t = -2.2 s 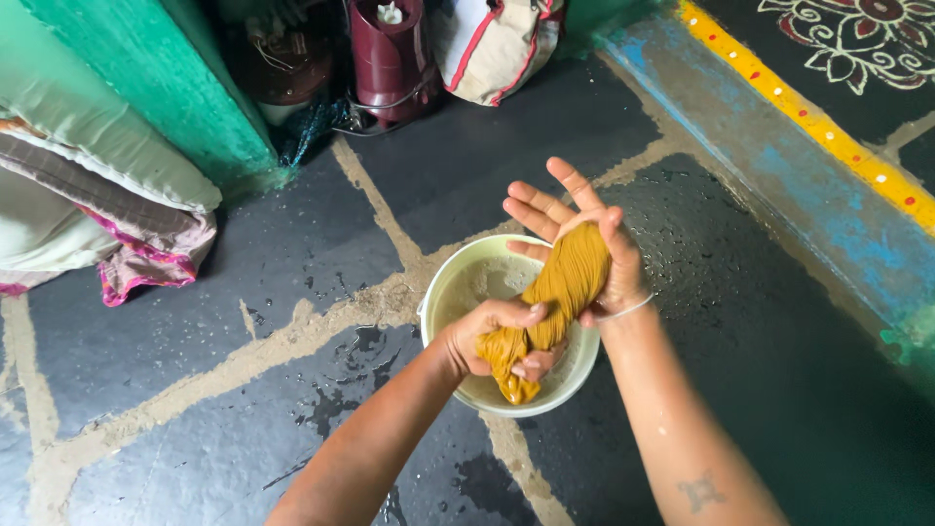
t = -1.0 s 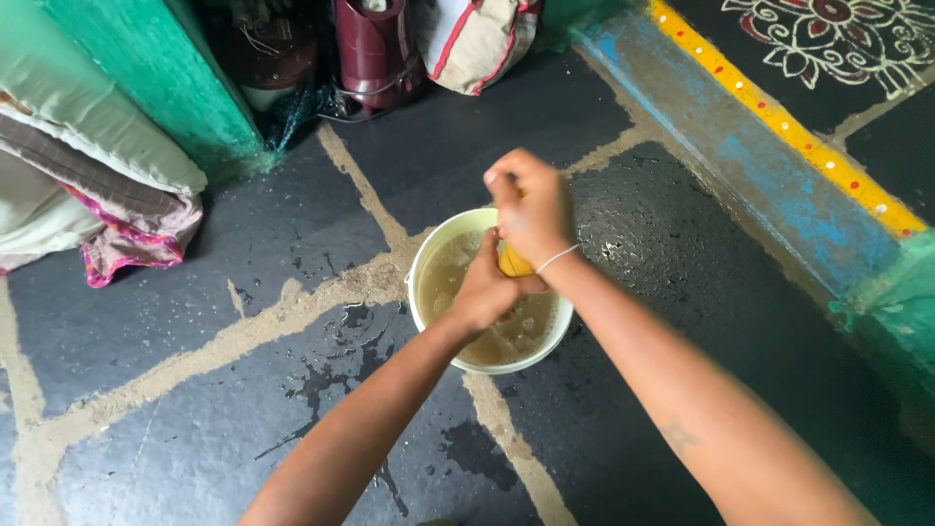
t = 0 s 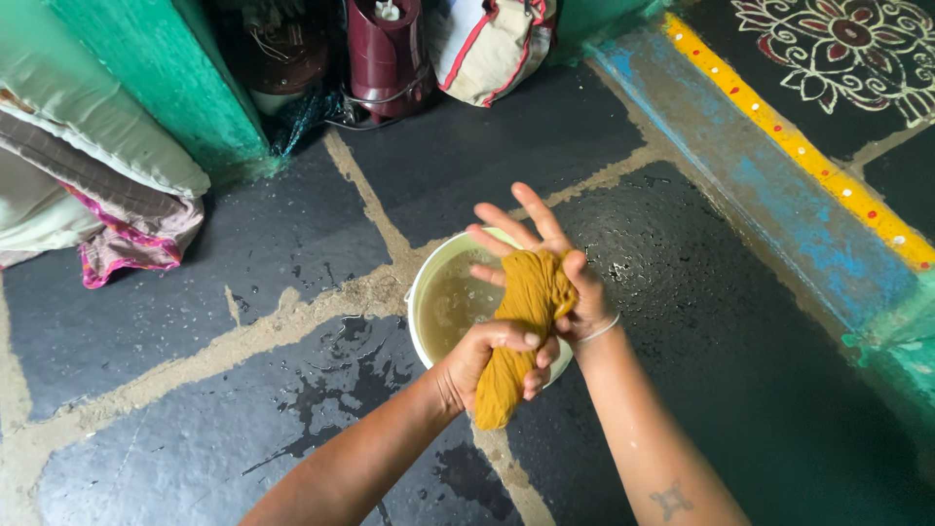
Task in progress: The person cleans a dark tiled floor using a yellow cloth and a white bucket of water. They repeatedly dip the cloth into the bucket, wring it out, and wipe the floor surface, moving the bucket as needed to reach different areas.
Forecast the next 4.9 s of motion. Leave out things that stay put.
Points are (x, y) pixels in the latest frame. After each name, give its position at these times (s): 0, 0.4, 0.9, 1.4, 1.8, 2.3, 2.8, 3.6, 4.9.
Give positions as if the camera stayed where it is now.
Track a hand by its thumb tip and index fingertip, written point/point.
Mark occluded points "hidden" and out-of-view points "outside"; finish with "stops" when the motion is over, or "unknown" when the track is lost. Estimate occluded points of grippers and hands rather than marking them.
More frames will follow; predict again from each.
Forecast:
yellow cloth: (522, 321) (520, 344) (529, 370) (740, 338) (852, 351) (772, 340) (818, 406) (804, 380) (751, 384)
left hand: (530, 337)/(558, 331) (557, 325)/(551, 326) (550, 305)/(551, 310) (791, 361)/(742, 304) (837, 324)/(814, 301) (742, 301)/(736, 286) (705, 313)/(704, 296) (743, 307)/(739, 280) (816, 253)/(749, 307)
right hand: (569, 259)/(518, 188) (487, 235)/(482, 239) (493, 241)/(498, 246) (787, 297)/(768, 288) (897, 370)/(922, 292) (820, 384)/(820, 355) (905, 409)/(911, 370) outside/(902, 364) (891, 403)/(882, 403)

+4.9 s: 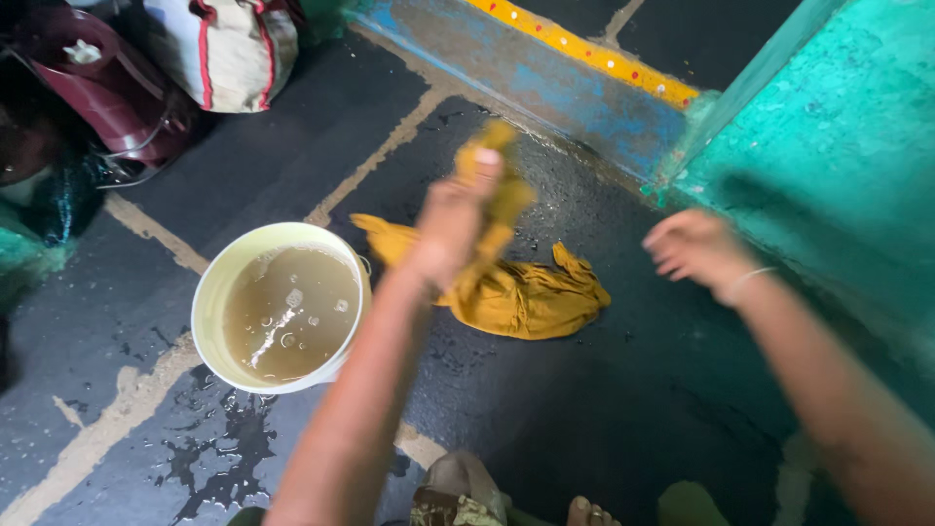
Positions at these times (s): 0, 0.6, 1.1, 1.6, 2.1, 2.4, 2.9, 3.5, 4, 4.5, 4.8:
yellow cloth: (504, 278) (481, 197) (692, 179) (683, 296) (675, 305) (674, 299) (571, 201) (471, 177) (469, 145) (499, 139) (574, 189)
left hand: (495, 150)/(485, 214) (237, 86)/(272, 85) (496, 135)/(514, 120) (519, 270)/(509, 216) (488, 234)/(435, 188) (490, 242)/(437, 189) (492, 240)/(440, 186) (479, 245)/(435, 192) (486, 241)/(434, 189) stops
right hand: (657, 241)/(657, 243) (756, 189)/(738, 188) outside (716, 291)/(757, 314) (702, 255)/(747, 272) (676, 245)/(717, 258) (555, 173)/(583, 168) (501, 151)/(496, 132) (453, 163)/(441, 140) (498, 143)/(486, 120) (574, 196)/(568, 169)

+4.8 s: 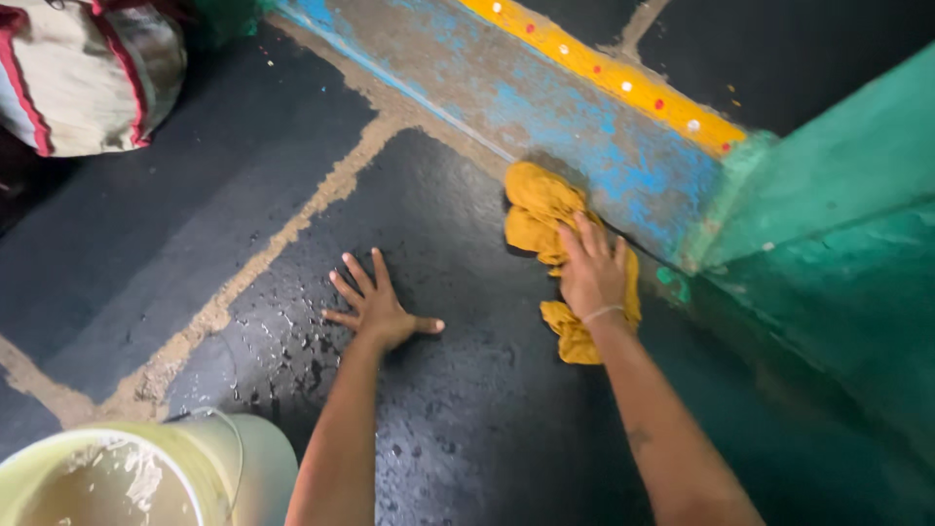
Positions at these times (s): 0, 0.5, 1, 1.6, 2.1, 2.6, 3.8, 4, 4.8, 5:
yellow cloth: (570, 256) (716, 398) (614, 294) (352, 297) (544, 320) (580, 364) (473, 343) (371, 395) (410, 344) (315, 345)
white bucket: (146, 475) (146, 475) (146, 475) (146, 475) (146, 475) (124, 520) outside outside outside outside
left hand: (443, 329)/(368, 251) (417, 428)/(355, 345) (417, 479)/(350, 369) (425, 472)/(356, 367) outside outside outside outside outside outside
right hand: (570, 264)/(563, 228) (708, 412)/(730, 381) (575, 273)/(598, 249) (302, 328)/(283, 303) (533, 351)/(530, 309) (550, 389)/(566, 340) (413, 345)/(421, 307) (341, 423)/(311, 393) (357, 339)/(384, 293) (261, 367)/(277, 317)

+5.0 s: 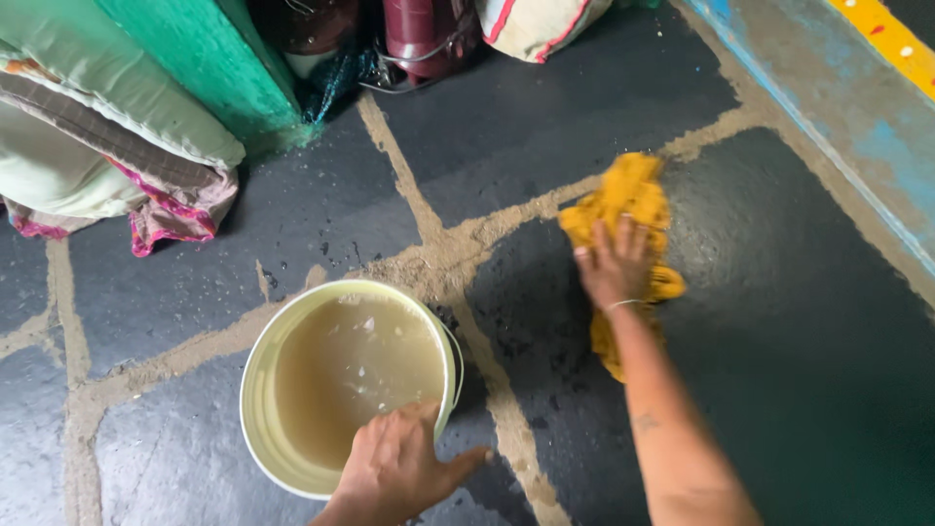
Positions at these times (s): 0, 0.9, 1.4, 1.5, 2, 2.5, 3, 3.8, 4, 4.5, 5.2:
yellow cloth: (625, 251) (806, 387) outside outside (713, 502) (496, 486) outside outside outside outside outside
white bucket: (349, 389) (347, 363) (386, 386) (399, 374) (450, 347) (506, 369) (539, 363) (506, 284) stops
left hand: (482, 455)/(441, 412) (483, 459)/(430, 430) (492, 497)/(481, 454) (495, 497)/(484, 459) (489, 511)/(485, 487) outside/(558, 525) outside outside outside outside outside
right hand: (579, 246)/(601, 217) (776, 399)/(800, 365) outside outside outside/(746, 482) (477, 502)/(473, 443) outside/(543, 473) outside outside outside outside

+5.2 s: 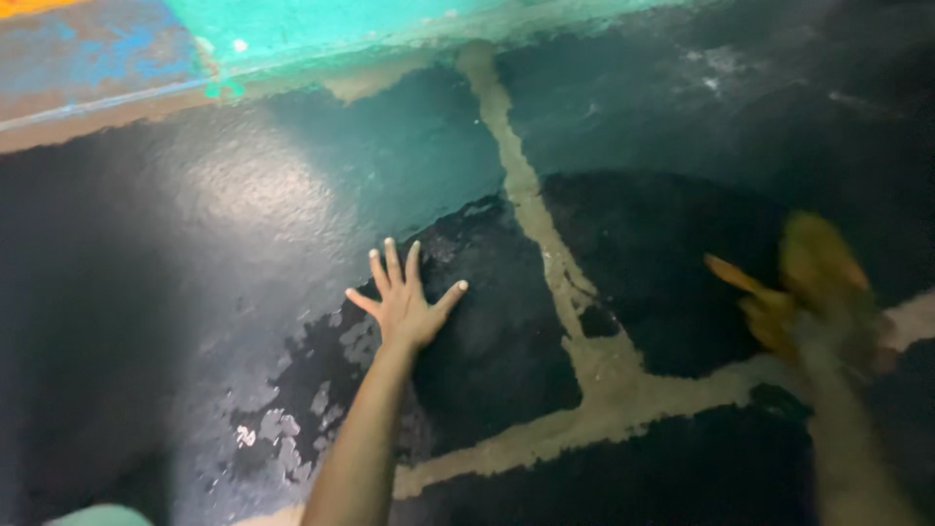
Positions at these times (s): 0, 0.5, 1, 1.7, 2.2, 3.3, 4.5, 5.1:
yellow cloth: (811, 292) (631, 145) (393, 145) (819, 157) (505, 313) (290, 423) outside (353, 503)
white bucket: (80, 517) (80, 517) (80, 517) (80, 517) (80, 517) outside outside outside
left hand: (464, 290)/(413, 246) (467, 280)/(411, 242) (475, 280)/(423, 240) (482, 271)/(424, 239) (322, 393)/(284, 377) outside outside outside
right hand: (794, 304)/(827, 288) (593, 167)/(630, 148) (420, 157)/(401, 132) (731, 144)/(750, 135) (509, 368)/(510, 327) (300, 429)/(304, 407) outside/(328, 520) (361, 508)/(360, 495)

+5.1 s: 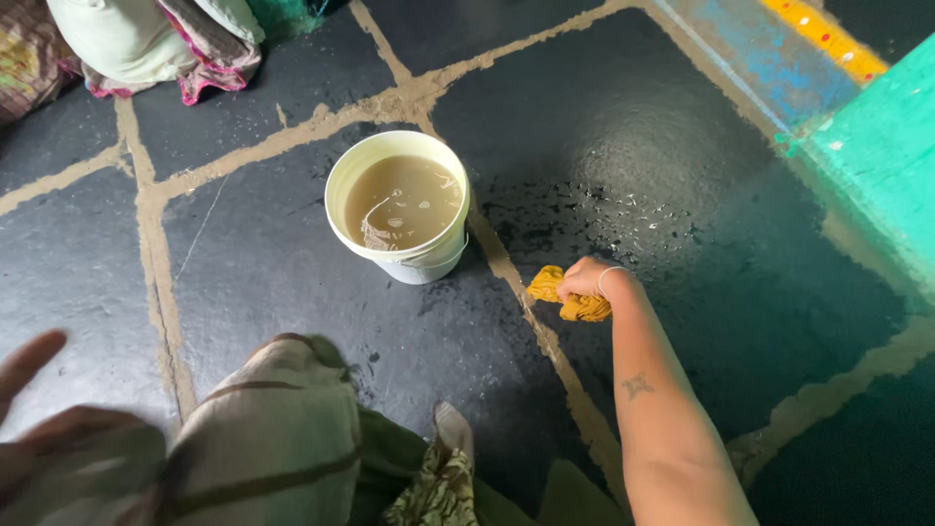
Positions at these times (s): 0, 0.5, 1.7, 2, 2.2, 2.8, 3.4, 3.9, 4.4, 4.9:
yellow cloth: (567, 294) (559, 175) (451, 227) (471, 232) (470, 229) (456, 230) (452, 219) (425, 267) (415, 305) (335, 217)
left hand: (236, 430)/(240, 392) (216, 158)/(188, 164) (436, 249)/(455, 205) (451, 251)/(473, 216) (445, 251)/(465, 220) (434, 229)/(441, 213) (425, 203)/(428, 207) (391, 269)/(388, 284) (384, 318)/(369, 300) (406, 293)/(369, 205)
right hand: (568, 300)/(570, 298) (566, 180)/(552, 152) (576, 308)/(582, 288) outside/(601, 504) (682, 455)/(698, 473) (695, 469)/(707, 471) (377, 257)/(399, 252) (382, 317)/(397, 315) (446, 278)/(430, 258) (342, 187)/(336, 173)

